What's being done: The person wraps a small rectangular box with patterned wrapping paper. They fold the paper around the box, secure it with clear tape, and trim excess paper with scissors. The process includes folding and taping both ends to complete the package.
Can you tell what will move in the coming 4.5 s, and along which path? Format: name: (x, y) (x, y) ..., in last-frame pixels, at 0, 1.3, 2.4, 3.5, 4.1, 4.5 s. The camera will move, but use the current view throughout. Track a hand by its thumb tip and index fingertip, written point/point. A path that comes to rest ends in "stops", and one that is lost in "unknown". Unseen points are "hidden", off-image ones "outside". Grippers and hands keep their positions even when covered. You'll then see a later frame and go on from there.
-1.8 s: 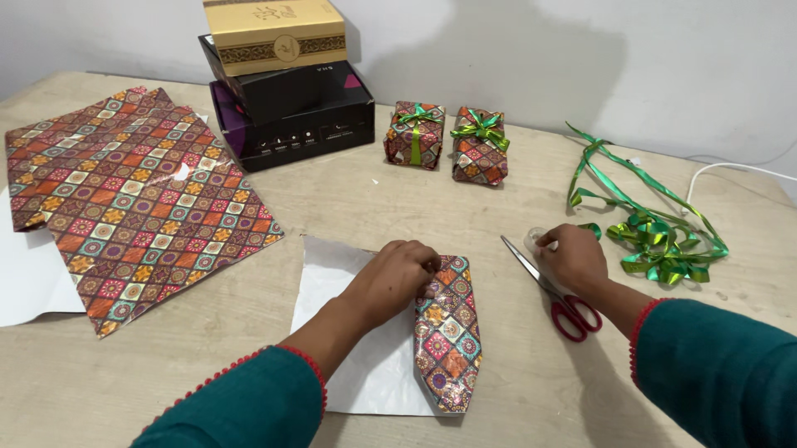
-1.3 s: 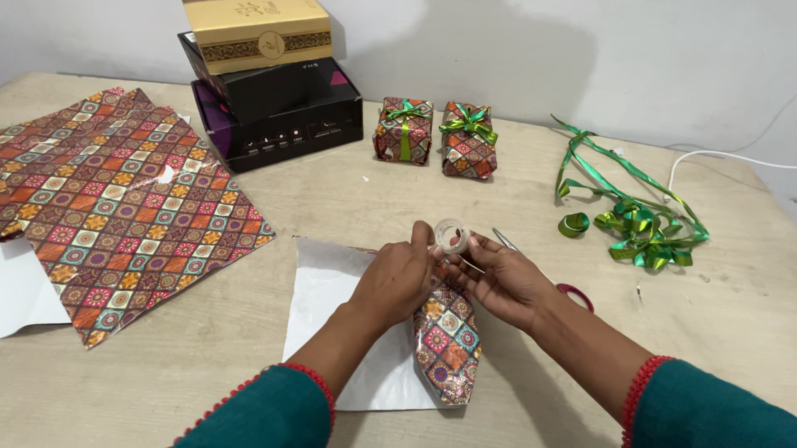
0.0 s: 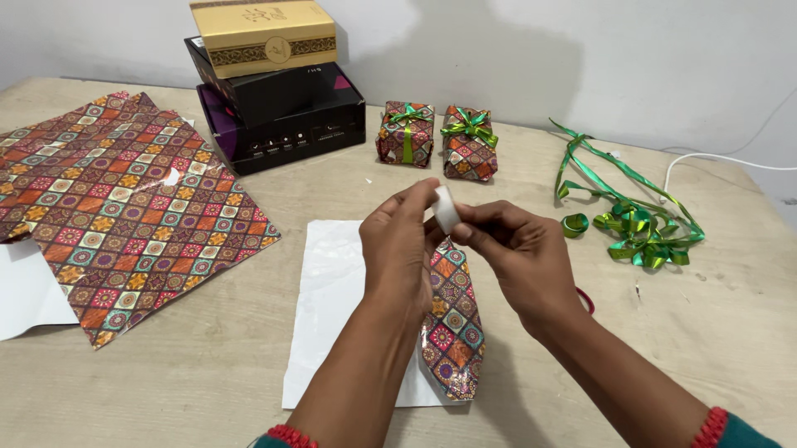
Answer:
roll of clear tape: (445, 210) (463, 222) (519, 147) (490, 174) (486, 174) (524, 179)
left hand: (428, 180)/(433, 188) (448, 199)/(450, 229) (515, 173)/(513, 124) (462, 152)/(471, 176) (462, 135)/(463, 170) (519, 156)/(516, 124)
right hand: (461, 231)/(455, 213) (474, 232)/(459, 195) (542, 150)/(504, 139) (520, 179)/(532, 141) (526, 179)/(530, 138) (541, 149)/(507, 136)

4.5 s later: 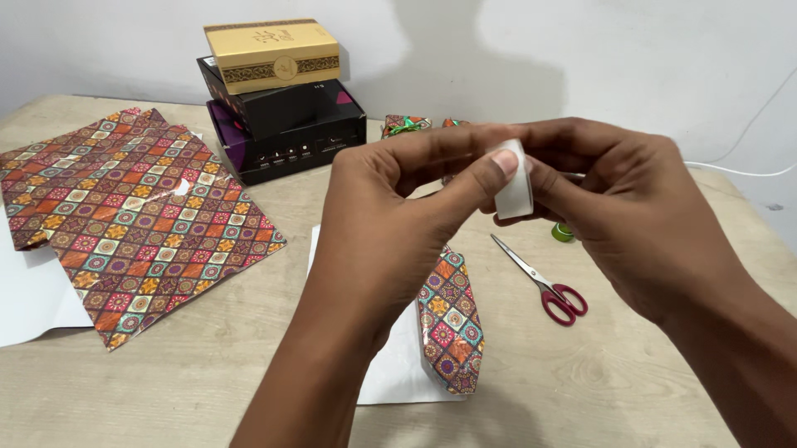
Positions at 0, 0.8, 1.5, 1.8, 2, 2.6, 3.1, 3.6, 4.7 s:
roll of clear tape: (512, 180) (518, 181) (531, 174) (506, 179) (508, 176) (491, 187) (486, 187) (487, 162) (471, 190)
left hand: (505, 159)/(504, 134) (502, 161)/(500, 159) (509, 162)/(499, 164) (482, 152)/(473, 162) (493, 160)/(480, 169) (476, 158)/(469, 153) (453, 156)/(447, 158) (465, 158)/(458, 154) (442, 176)/(415, 188)
right hand: (528, 156)/(498, 146) (529, 171)/(487, 166) (538, 171)/(498, 175) (532, 170)/(500, 183) (531, 166)/(503, 174) (516, 186)/(496, 174) (498, 189)/(482, 170) (512, 149)/(479, 159) (488, 173)/(467, 191)

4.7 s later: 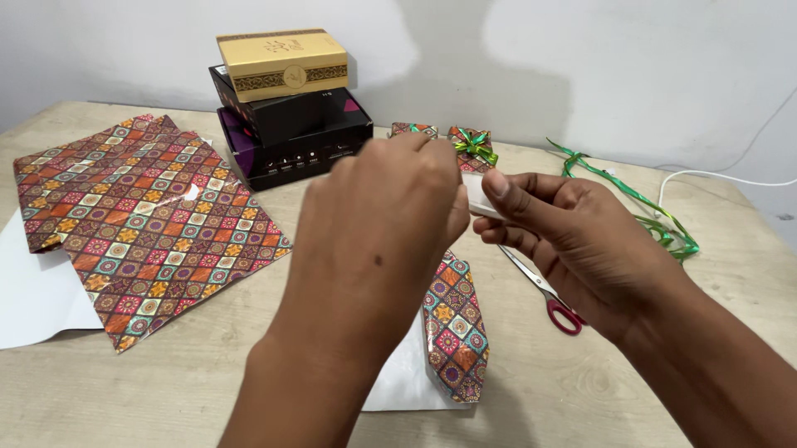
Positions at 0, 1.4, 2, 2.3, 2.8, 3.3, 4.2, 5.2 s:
small box partly wrapped in patterned paper: (453, 322) (453, 322) (453, 322) (453, 322) (453, 322) (453, 322) (453, 238) (446, 256)
roll of clear tape: (482, 195) (505, 266) (524, 272) (540, 266) (532, 202) (503, 226) (504, 264) (504, 264)
left hand: (454, 181)/(427, 193) (451, 231)/(464, 243) (431, 246)/(441, 257) (459, 239)/(459, 246) (465, 206)/(463, 214) (414, 195)/(420, 200) (424, 239)/(422, 226) (449, 273)/(431, 254)
right hand: (498, 178)/(476, 196) (520, 239)/(470, 240) (536, 263)/(491, 260) (519, 244)/(508, 256) (512, 193)/(505, 198) (498, 234)/(500, 229) (472, 239)/(474, 233) (446, 251)/(448, 245)

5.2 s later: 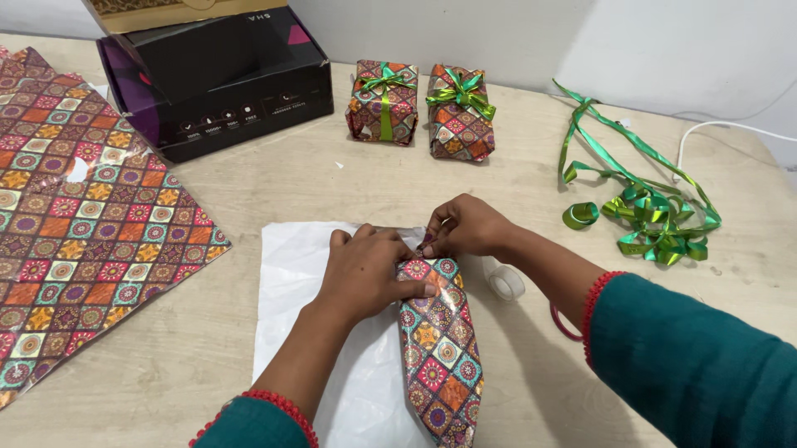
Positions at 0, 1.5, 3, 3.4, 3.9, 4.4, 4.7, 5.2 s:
small box partly wrapped in patterned paper: (436, 333) (440, 344) (444, 349) (445, 347) (445, 355) (441, 360) stops
roll of clear tape: (506, 283) hidden (507, 287) (495, 244) (445, 284) (446, 303) (450, 307) (451, 309)
left hand: (434, 298)/(412, 264) (429, 296)/(407, 283) (417, 311)/(424, 291) (419, 305)/(424, 289) (418, 310)/(423, 295) (417, 312)/(424, 294) (418, 308)/(419, 291) (416, 307)/(427, 289)
right hand: (430, 255)/(432, 245) (467, 303)/(438, 270) (489, 277)/(506, 279) (481, 224)/(475, 231) (428, 276)/(433, 269) (428, 296)/(431, 282) (434, 305)/(435, 289) (435, 308)/(435, 292)

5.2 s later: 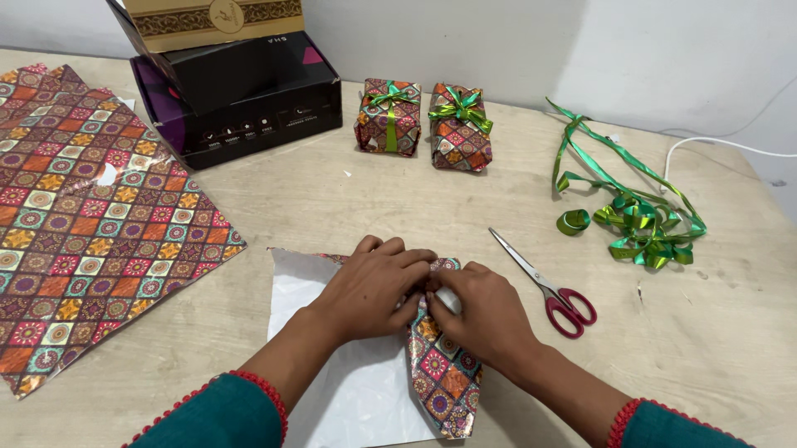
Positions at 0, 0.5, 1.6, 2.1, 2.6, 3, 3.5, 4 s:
small box partly wrapped in patterned paper: (436, 346) (432, 348) (445, 355) (452, 364) stops
roll of clear tape: (447, 300) (440, 307) (450, 302) (442, 311) (434, 315) (433, 314) (434, 313) (438, 323)
red-handled scissors: (549, 291) (549, 291) (551, 299) (541, 281) (557, 329) (562, 330) (532, 310) (524, 315)
left hand: (415, 299)/(425, 282) (415, 300)/(428, 269) (421, 328)/(438, 277) (440, 339)/(445, 317) (422, 351)/(448, 319) (426, 344)/(453, 319) (432, 340)/(458, 317) (439, 347)/(460, 322)
right hand: (433, 300)/(433, 286) (432, 319)/(433, 289) (551, 306)/(560, 289) (544, 290)/(545, 282) (591, 333)/(578, 336) (606, 315)/(574, 340) (554, 296)/(540, 318) (551, 303)/(530, 322)

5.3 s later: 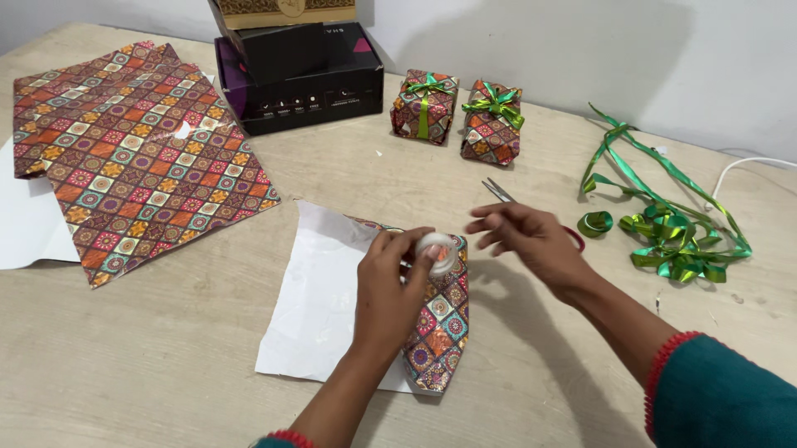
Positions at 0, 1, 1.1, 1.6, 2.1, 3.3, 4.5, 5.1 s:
small box partly wrapped in patterned paper: (437, 311) (422, 296) (419, 290) (420, 268) stops
roll of clear tape: (436, 253) (504, 270) stops
left hand: (435, 250)/(431, 233) (401, 296)/(410, 310) (404, 288)/(418, 299) (408, 297)/(400, 305) (410, 296)/(408, 300) (399, 286)/(408, 301) (399, 295)/(403, 302) (397, 291)/(402, 295)
right hand: (490, 220)/(476, 217) (493, 277)/(474, 305) (490, 273)/(468, 298) (447, 301)/(443, 310) (445, 308)/(439, 314) (436, 306)/(429, 329) (436, 303)/(436, 317) (418, 306)/(423, 322)

